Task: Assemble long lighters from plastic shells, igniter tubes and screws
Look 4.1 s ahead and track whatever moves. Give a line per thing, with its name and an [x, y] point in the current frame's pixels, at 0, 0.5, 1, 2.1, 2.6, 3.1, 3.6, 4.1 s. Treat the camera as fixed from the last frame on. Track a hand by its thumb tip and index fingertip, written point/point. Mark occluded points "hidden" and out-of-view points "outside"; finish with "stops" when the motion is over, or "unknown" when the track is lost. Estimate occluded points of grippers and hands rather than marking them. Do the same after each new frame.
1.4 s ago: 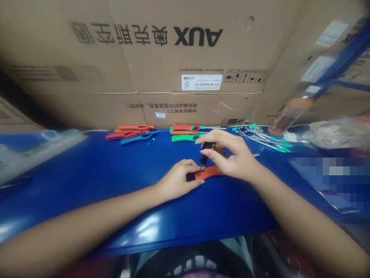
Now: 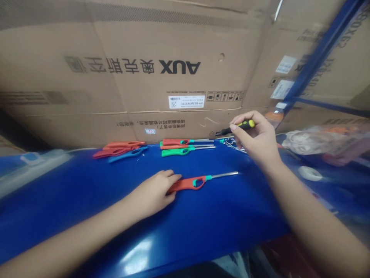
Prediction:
orange long lighter: [192, 183] [182, 151] [179, 142] [177, 144] stops
black and yellow screwdriver: [236, 127] [236, 144] hidden hidden hidden hidden [234, 155] [234, 155]
red plastic lighter shell: [108, 153] [108, 153] [108, 153] hidden [115, 154] [124, 151] [185, 186] [190, 183]
left hand: [174, 191]/[183, 178] [168, 155]/[168, 155] [169, 142]/[171, 141] [127, 150]/[127, 148] [119, 157]/[119, 153] [129, 158]/[128, 158] [189, 193]/[193, 189] [188, 189]/[196, 180]
right hand: [228, 127]/[235, 126] [234, 150]/[232, 148] [237, 160]/[227, 155] [210, 162]/[208, 165] [211, 160]/[209, 163] [211, 160]/[208, 163] [195, 190]/[195, 189] [199, 186]/[198, 183]

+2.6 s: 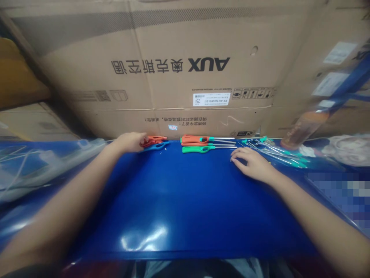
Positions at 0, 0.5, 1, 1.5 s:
red plastic lighter shell: [145, 144] [154, 142] [208, 180] [213, 179]
left hand: [146, 148]/[146, 145] [155, 149]/[155, 150] [210, 189]/[213, 186] [209, 185]/[217, 178]
right hand: [233, 160]/[231, 163] [233, 160]/[230, 162] [216, 186]/[216, 186] [220, 184]/[219, 181]

